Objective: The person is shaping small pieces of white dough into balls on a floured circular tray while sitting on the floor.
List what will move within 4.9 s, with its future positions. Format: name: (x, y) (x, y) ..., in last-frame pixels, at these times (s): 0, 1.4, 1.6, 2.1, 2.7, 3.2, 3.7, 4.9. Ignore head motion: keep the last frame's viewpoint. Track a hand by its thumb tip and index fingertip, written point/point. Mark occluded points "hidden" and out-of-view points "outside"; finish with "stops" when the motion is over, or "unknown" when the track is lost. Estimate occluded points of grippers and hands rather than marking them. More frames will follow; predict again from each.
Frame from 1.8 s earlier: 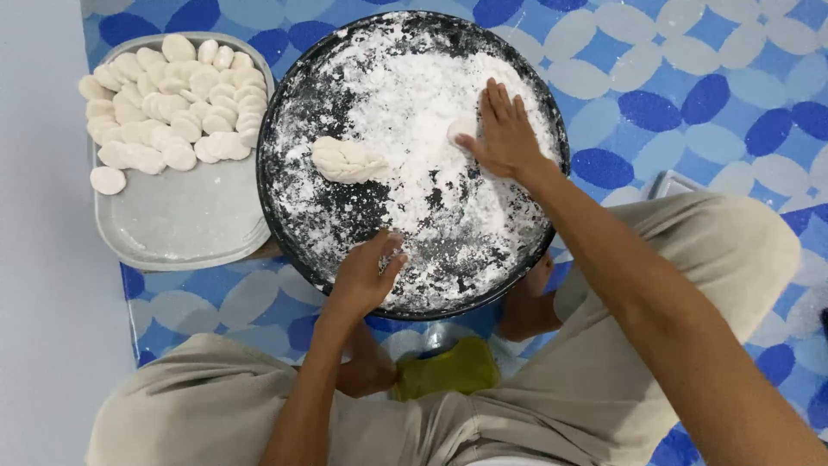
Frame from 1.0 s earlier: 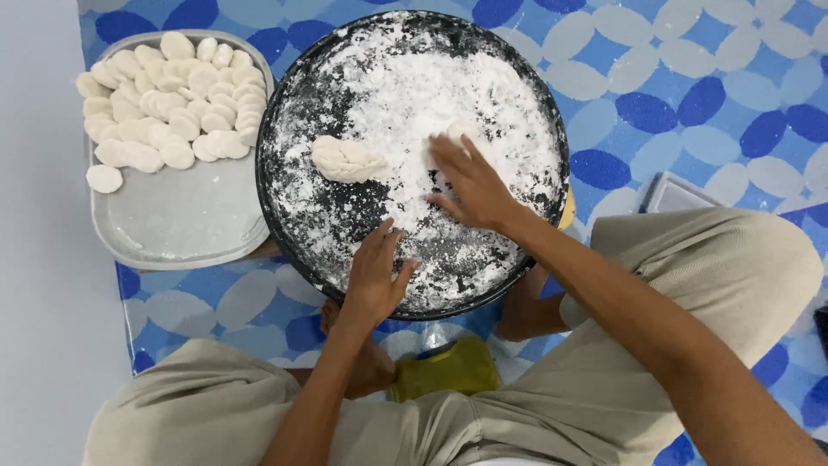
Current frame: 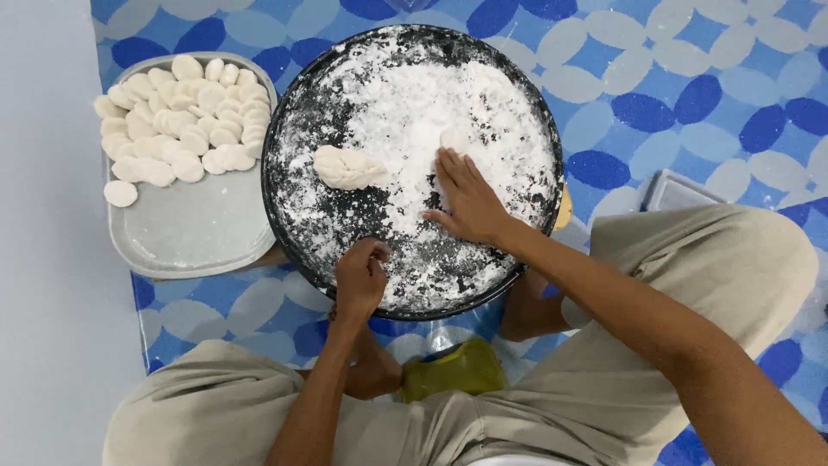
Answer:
flat white dough disc: (454, 140) (464, 142) (462, 139) (462, 141) (462, 143) (462, 142) (462, 141) (473, 115)
right hand: (417, 216)/(432, 163) (459, 130)/(477, 109) (446, 170)/(461, 127) (423, 192)/(450, 139) (451, 134)/(469, 88) (436, 186)/(454, 130) (423, 208)/(427, 170) (493, 105)/(490, 77)

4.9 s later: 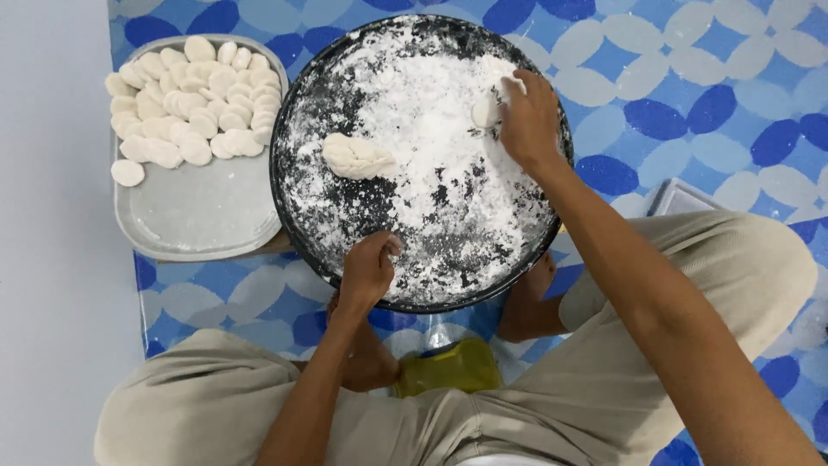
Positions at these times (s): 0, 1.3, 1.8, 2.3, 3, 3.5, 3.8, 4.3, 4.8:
flat white dough disc: (485, 114) (457, 127) (442, 133) (325, 192) (155, 175) (134, 170) (134, 157) (134, 169) (134, 169)
large dough lump: (356, 157) (356, 157) (356, 157) (356, 157) (349, 156) (347, 163) (348, 159) (374, 156) (366, 153)
left hand: (382, 249)/(401, 248) (375, 242)/(392, 236) (374, 241)/(392, 237) (313, 193)/(314, 178) (151, 179)/(143, 178) (127, 185)/(115, 176) (167, 157)/(136, 136) (367, 174)/(370, 133) (363, 167)/(360, 136)
right hand: (506, 105)/(505, 77) (468, 132)/(470, 107) (428, 137)/(435, 125) (337, 197)/(322, 189) (353, 172)/(343, 134) (346, 176)/(344, 140) (361, 180)/(352, 135) (394, 170)/(383, 145) (359, 159)/(368, 143)

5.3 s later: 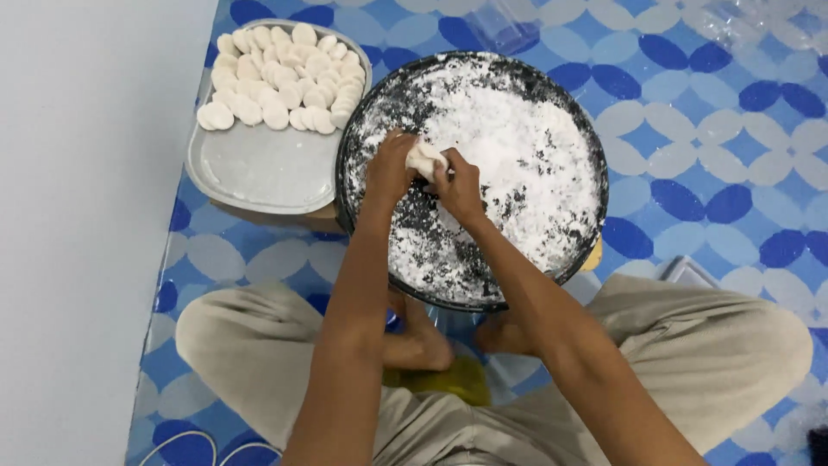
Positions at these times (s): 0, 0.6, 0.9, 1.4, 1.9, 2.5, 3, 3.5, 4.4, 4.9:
small white dough piece: hidden (491, 202) (506, 223) (463, 239) (443, 233) (456, 251) (428, 239) (447, 249) (448, 258) (450, 260)
left hand: (414, 161)/(417, 137) (418, 168)/(415, 137) (419, 184)/(407, 132) (443, 254)/(442, 232) (439, 237)/(439, 222) (456, 256)/(445, 237) (440, 239)/(448, 245) (446, 267)/(442, 253) (447, 248)/(451, 240) (441, 244)/(443, 219)
right hand: (436, 160)/(433, 162) (492, 209)/(485, 198) (534, 219)/(498, 199) (458, 242)/(460, 221) (449, 265)/(449, 214) (458, 255)/(455, 247) (440, 263)/(449, 212) (432, 264)/(446, 226) (440, 260)/(441, 228) (440, 268)/(448, 244)

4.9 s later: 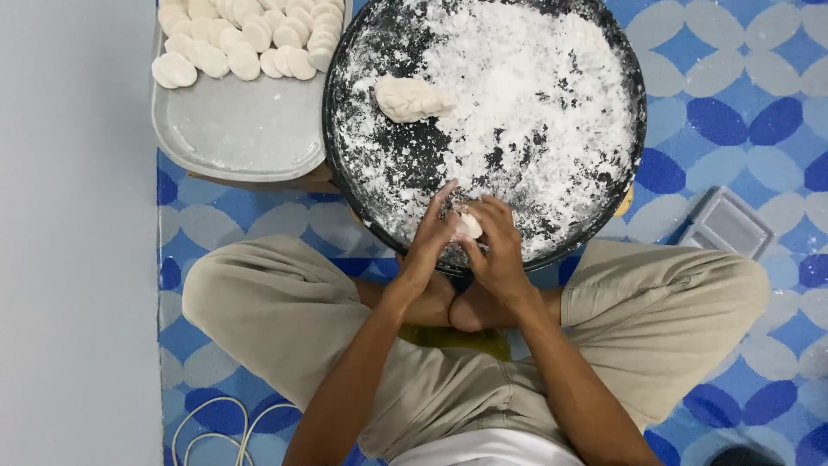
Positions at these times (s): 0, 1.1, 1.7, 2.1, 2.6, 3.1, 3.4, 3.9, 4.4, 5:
left hand: (458, 215)/(456, 179) (477, 227)/(478, 249) (493, 236)/(494, 243) (469, 233)/(471, 243) (480, 231)/(477, 262) (473, 228)/(478, 238) (482, 228)/(472, 258) (483, 227)/(473, 259) (479, 232)/(476, 229) (467, 237)/(459, 230)
right hand: (456, 234)/(464, 206) (452, 248)/(450, 211) (471, 228)/(470, 203) (468, 244)/(465, 196) (470, 244)/(470, 212) (469, 242)/(468, 194) (469, 248)/(469, 203) (477, 229)/(478, 214) (466, 229)/(461, 209) (457, 247)/(470, 190)

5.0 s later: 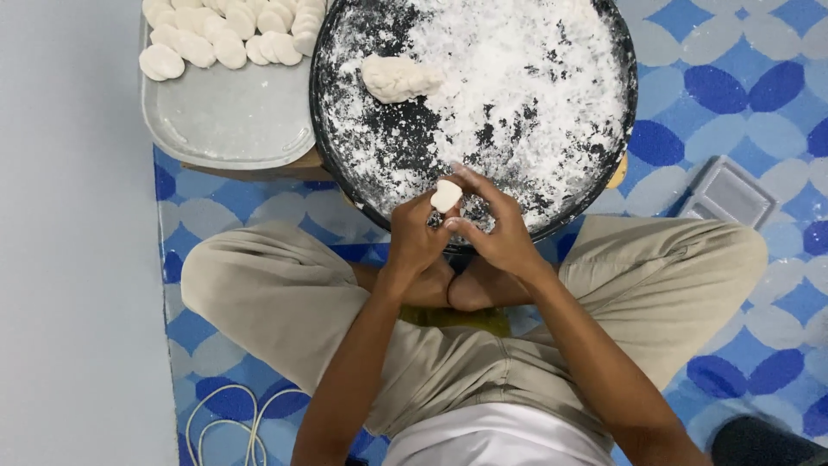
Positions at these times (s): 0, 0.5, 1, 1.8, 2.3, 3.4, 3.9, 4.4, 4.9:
small white dough piece: (446, 195) (458, 182) (449, 192) (467, 206) (483, 206) (470, 200) (448, 191) (456, 206) (466, 209)
left hand: (457, 213)/(449, 206) (464, 211)/(474, 203) (448, 188)/(457, 212) (455, 216)/(464, 220) (476, 210)/(482, 225) (480, 213)/(455, 175) (455, 203)/(464, 201) (467, 213)/(477, 216) (468, 215)/(461, 183)
right hand: (446, 221)/(455, 163) (465, 198)/(463, 164) (455, 223)/(460, 162) (451, 224)/(454, 193) (474, 203)/(466, 194) (468, 204)/(468, 183) (449, 222)/(450, 170) (455, 229)/(453, 181) (468, 217)/(474, 208)

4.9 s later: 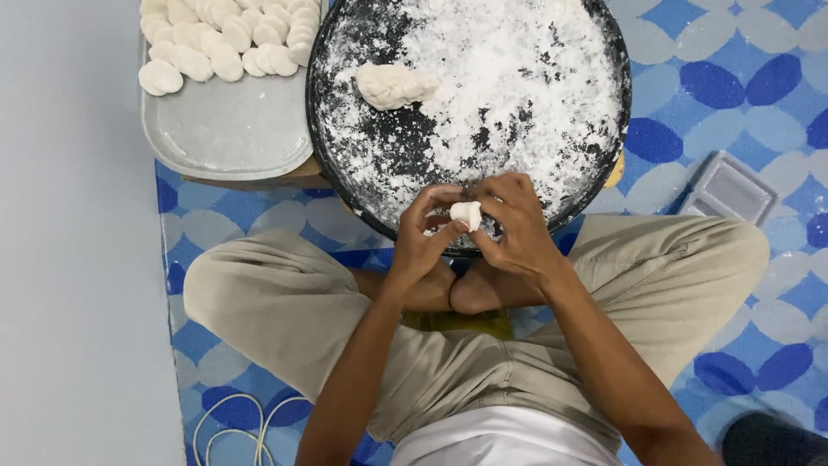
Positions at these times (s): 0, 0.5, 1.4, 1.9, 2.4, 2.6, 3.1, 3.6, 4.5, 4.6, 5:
small white dough piece: (466, 215) (449, 204) (483, 213) (473, 220) (473, 212) (480, 207) (456, 202) (449, 215) (449, 195) (445, 194) (434, 208)
left hand: (468, 221)/(460, 189) (435, 197)/(451, 197) (502, 347)/(517, 293) (525, 281)/(521, 229) (640, 126)/(612, 107) (473, 199)/(474, 198) (465, 201)/(474, 214) (447, 208)/(462, 206) (444, 195)/(459, 182) (440, 189)/(455, 176) (449, 191)/(451, 197)
right hand: (468, 222)/(474, 214) (462, 223)/(473, 210) (480, 207)/(460, 193) (464, 214)/(448, 210) (466, 209)/(452, 194) (467, 213)/(469, 183) (447, 220)/(444, 173) (432, 224)/(430, 203) (454, 225)/(462, 155) (462, 203)/(465, 149) (489, 165)/(468, 139)

